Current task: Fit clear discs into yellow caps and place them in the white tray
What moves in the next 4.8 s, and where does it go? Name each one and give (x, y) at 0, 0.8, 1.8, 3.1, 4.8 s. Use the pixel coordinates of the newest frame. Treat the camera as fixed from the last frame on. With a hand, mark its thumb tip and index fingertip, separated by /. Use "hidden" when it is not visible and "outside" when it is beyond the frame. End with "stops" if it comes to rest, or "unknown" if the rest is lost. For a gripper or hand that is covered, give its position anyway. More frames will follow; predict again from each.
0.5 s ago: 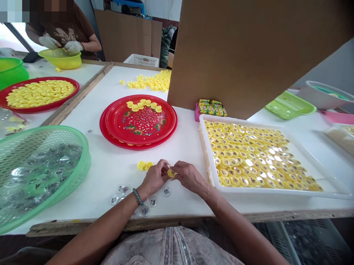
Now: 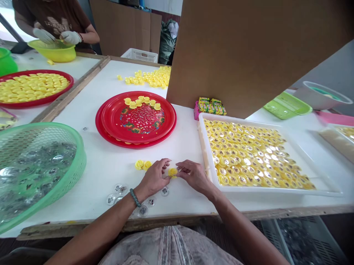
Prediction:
left hand: (170, 176)/(171, 162) (165, 173)/(174, 162) (169, 168)/(175, 162) (169, 170)/(175, 163) (178, 171)/(173, 163)
right hand: (177, 173)/(175, 166) (183, 174)/(179, 166) (178, 171)/(175, 170) (176, 173)/(175, 171) (175, 178)/(175, 177)

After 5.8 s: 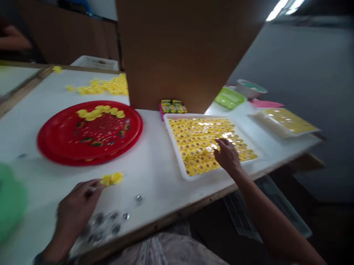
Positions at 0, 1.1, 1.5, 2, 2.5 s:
yellow cap: (117, 177) (117, 177) (117, 177) (118, 177) (130, 183)
clear disc with dark print: (139, 199) (132, 186) (128, 200) (141, 184) (145, 180)
left hand: (103, 185)/(102, 182) (125, 189)/(124, 183) (124, 199)/(122, 190) (118, 179)/(117, 171) (128, 188)/(129, 170)
right hand: (213, 150)/(211, 141) (133, 185)/(133, 189) (125, 207)/(118, 200) (133, 191)/(131, 181) (142, 186)/(137, 180)

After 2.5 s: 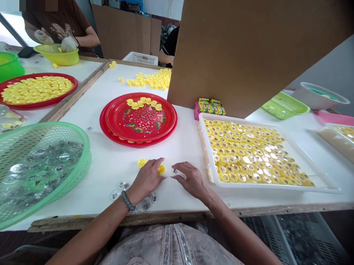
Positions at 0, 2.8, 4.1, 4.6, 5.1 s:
left hand: (161, 174)/(164, 158) (146, 162)/(144, 160) (165, 176)/(166, 172) (160, 175)/(160, 173) (148, 166)/(147, 157)
right hand: (174, 175)/(171, 168) (196, 179)/(188, 172) (168, 178)/(167, 173) (163, 183)/(158, 168) (163, 175)/(160, 168)

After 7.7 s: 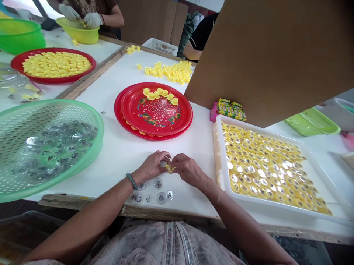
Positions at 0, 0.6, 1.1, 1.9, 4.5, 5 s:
left hand: (168, 169)/(172, 159) (169, 169)/(173, 162) (171, 171)/(172, 163) (168, 171)/(173, 159) (160, 95)/(156, 89) (165, 96)/(159, 94)
right hand: (174, 168)/(169, 169) (171, 172)/(168, 164) (174, 170)/(171, 166) (175, 177)/(169, 166) unknown

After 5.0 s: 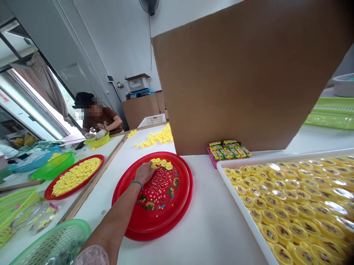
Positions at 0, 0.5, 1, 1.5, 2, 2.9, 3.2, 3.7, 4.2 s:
yellow cap: hidden hidden (182, 260) outside outside outside outside outside outside
left hand: (157, 167)/(151, 166) (156, 174)/(148, 169) outside/(179, 254) outside outside outside outside outside outside

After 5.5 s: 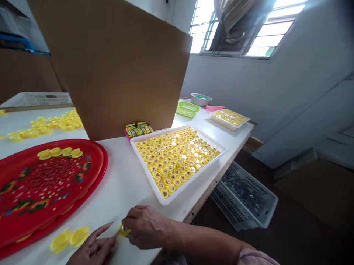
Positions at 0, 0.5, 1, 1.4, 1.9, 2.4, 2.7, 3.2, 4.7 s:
yellow cap: (124, 231) (196, 141) hidden hidden hidden hidden hidden hidden hidden
clear disc with dark print: (125, 230) (196, 141) hidden hidden hidden hidden hidden hidden hidden
clear disc with dark print: outside outside outside outside outside (112, 261) (110, 250) (96, 255) (85, 262)
right hand: (128, 236)/(127, 230) (192, 139)/(194, 139) (186, 139)/(186, 134) outside (123, 252)/(110, 253) (120, 259)/(118, 259) (110, 248)/(111, 243) (104, 250)/(104, 250) (90, 261)/(87, 256)

